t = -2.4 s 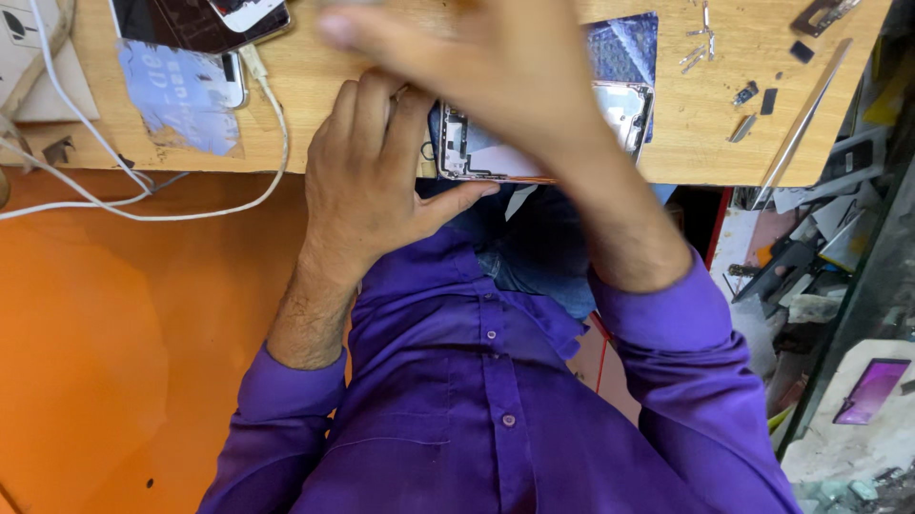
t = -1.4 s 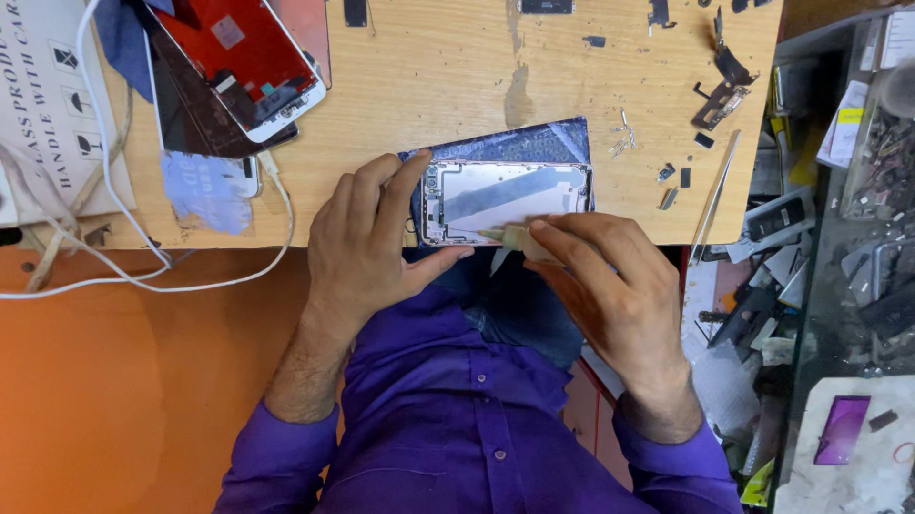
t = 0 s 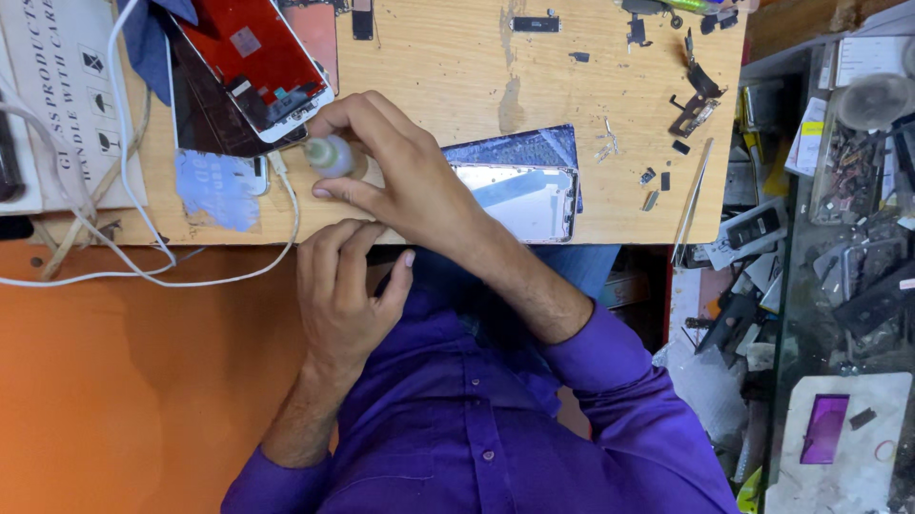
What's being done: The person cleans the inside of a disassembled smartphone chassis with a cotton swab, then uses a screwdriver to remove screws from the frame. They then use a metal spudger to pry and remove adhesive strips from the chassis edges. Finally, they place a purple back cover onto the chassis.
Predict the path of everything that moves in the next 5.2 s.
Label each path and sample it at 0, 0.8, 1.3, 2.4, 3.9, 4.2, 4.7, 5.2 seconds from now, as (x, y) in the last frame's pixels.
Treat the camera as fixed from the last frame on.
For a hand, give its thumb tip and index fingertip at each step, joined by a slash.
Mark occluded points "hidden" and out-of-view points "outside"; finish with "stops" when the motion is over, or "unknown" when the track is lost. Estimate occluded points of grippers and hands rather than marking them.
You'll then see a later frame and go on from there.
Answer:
rose-gold phone chassis: (512, 203) (477, 211) (480, 212) (494, 211) (456, 225) stops
needle-tip squeeze bottle: (335, 156) (343, 181) stops
flat metal spudger: (515, 187) (475, 206) (480, 211) (517, 217) (497, 199) (570, 207) (569, 258) (559, 256)
blue bubble-wrap pouch: (508, 156) (508, 156) (508, 156) (508, 156) (444, 172) stops
left hand: (408, 253)/(377, 221) (464, 255)/(407, 175) (473, 260)/(413, 170) (479, 260)/(410, 186) (492, 304)/(497, 293) (502, 294)/(481, 267) (485, 279)/(461, 238) (483, 281)/(463, 240)
right hand: (312, 193)/(316, 131) (493, 216)/(501, 192) (494, 227)/(500, 204) (537, 225)/(549, 209) (507, 197)/(505, 191) (572, 211)/(576, 203) (570, 277)/(570, 263) (563, 275)/(561, 259)

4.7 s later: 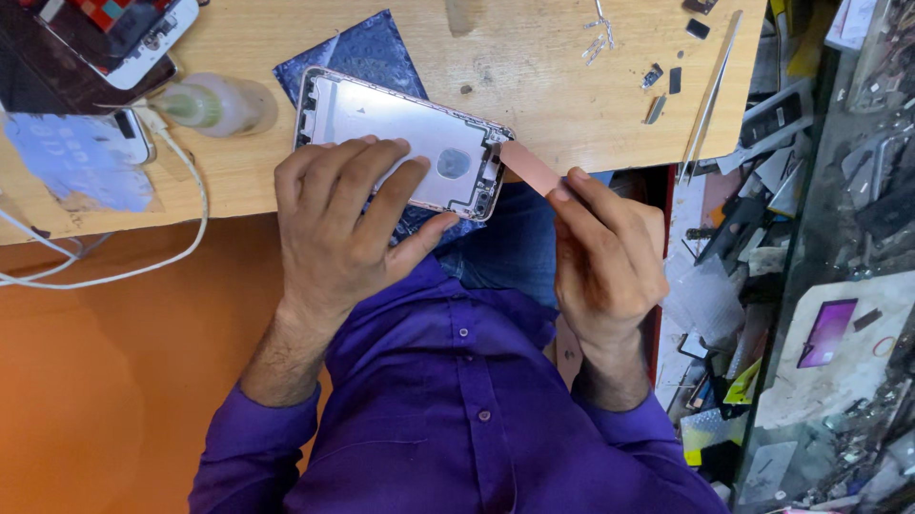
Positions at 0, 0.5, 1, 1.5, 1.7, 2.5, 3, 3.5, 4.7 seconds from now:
flat metal spudger: (558, 186) (546, 182) (538, 183) (537, 180) (535, 179) (527, 179) stops
right hand: (559, 206)/(560, 192) (552, 203)/(548, 187) (548, 209)/(537, 190) (548, 202)/(537, 185) (547, 201)/(536, 185) (534, 202)/(521, 181) stops

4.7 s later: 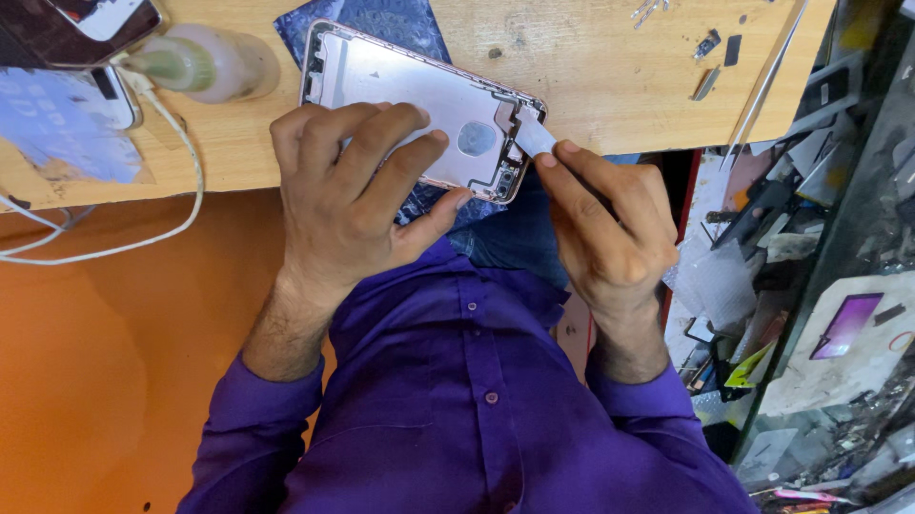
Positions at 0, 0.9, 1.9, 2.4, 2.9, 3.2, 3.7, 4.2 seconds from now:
flat metal spudger: (550, 151) (572, 151) (541, 131) (540, 130) (541, 128) (568, 114) (524, 126) (515, 120)
right hand: (554, 178)/(546, 155) (586, 178)/(571, 151) (598, 123)/(565, 111) (579, 120)/(549, 110) (574, 123)/(560, 101) (608, 119)/(590, 93) (556, 126)/(552, 92) (518, 138)/(498, 103)

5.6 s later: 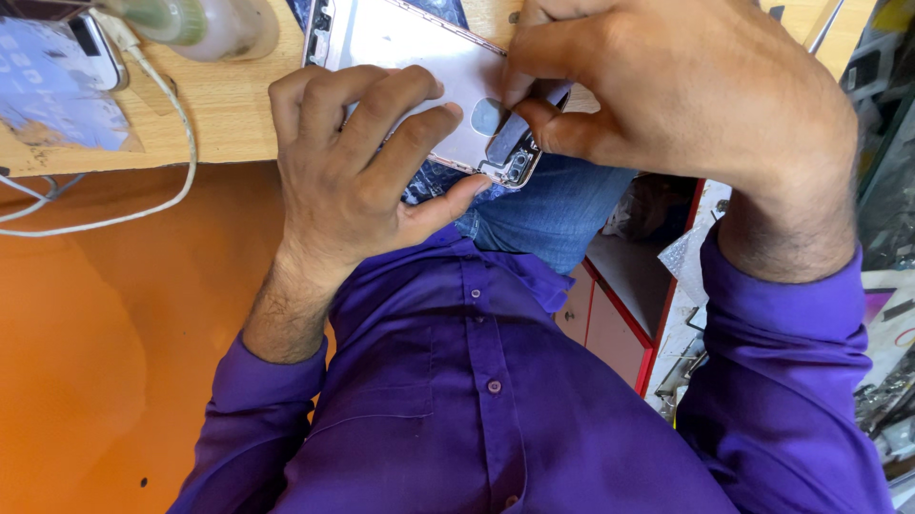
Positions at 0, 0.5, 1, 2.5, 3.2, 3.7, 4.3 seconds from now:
rose-gold phone chassis: (427, 79) (427, 80) (432, 80) (447, 68) (433, 80) (420, 100) (434, 106)
flat metal spudger: (528, 114) (526, 115) (589, 109) (616, 170) (699, 117) (642, 135) (623, 140)
left hand: (475, 177)/(437, 123) (474, 177)/(437, 123) (467, 178)/(438, 123) (499, 131)/(519, 109) (469, 180)/(452, 125) (485, 170)/(460, 146) (451, 172)/(422, 130)
right hand: (529, 123)/(510, 79) (532, 123)/(517, 83) (608, 101)/(627, 95) (620, 168)/(634, 160) (720, 117)/(713, 101) (598, 117)/(653, 114) (585, 115)/(637, 103)

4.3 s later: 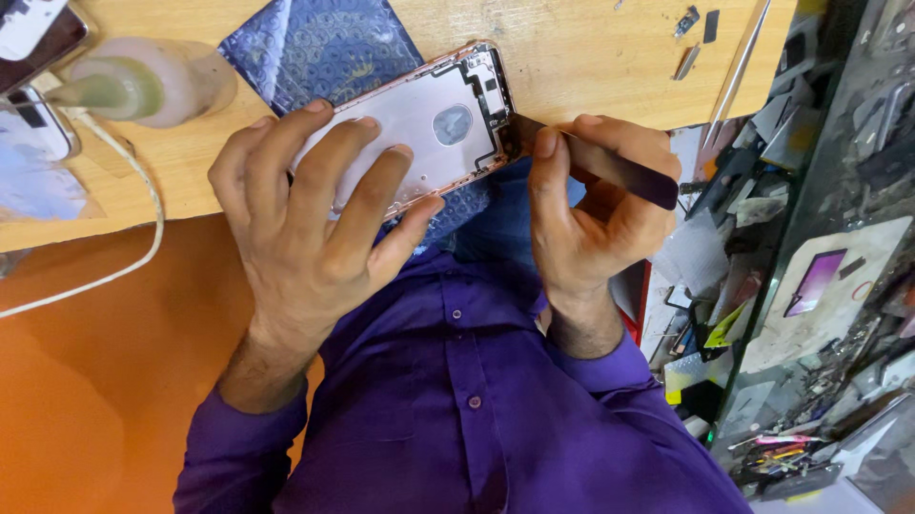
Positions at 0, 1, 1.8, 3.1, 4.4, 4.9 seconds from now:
flat metal spudger: (589, 158) (582, 147) (537, 135) hidden hidden hidden
left hand: (424, 198)/(391, 162) (436, 212)/(391, 178) (429, 216)/(390, 177) stops
right hand: (551, 135)/(599, 123) (537, 119)/(564, 108) (527, 143)/(517, 124) unknown

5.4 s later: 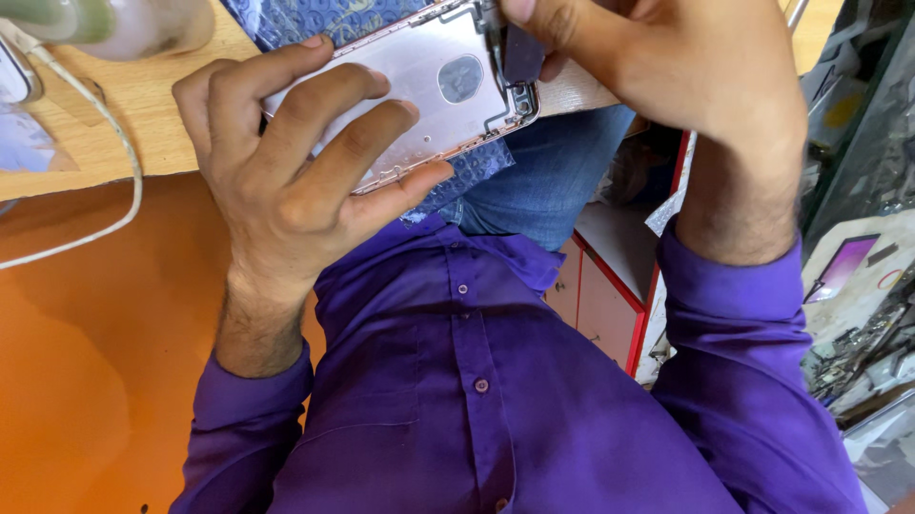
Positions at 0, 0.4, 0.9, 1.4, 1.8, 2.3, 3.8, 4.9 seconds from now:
flat metal spudger: (523, 46) (597, 28) (627, 45) (613, 45) (597, 36) (591, 50) (579, 69) (564, 68)
left hand: (426, 175)/(395, 121) (429, 175)/(393, 125) (429, 177)/(388, 131) (431, 173)/(391, 126) (431, 177)/(394, 127) (433, 195)/(383, 135) (426, 181)/(380, 137) (427, 179)/(384, 129)
right hand: (529, 4)/(558, 7) (576, 32)/(600, 13) (576, 60)/(607, 35) (564, 60)/(587, 37) (548, 62)/(570, 30) (592, 48)/(611, 6) (581, 52)/(622, 15) (561, 52)/(604, 24)

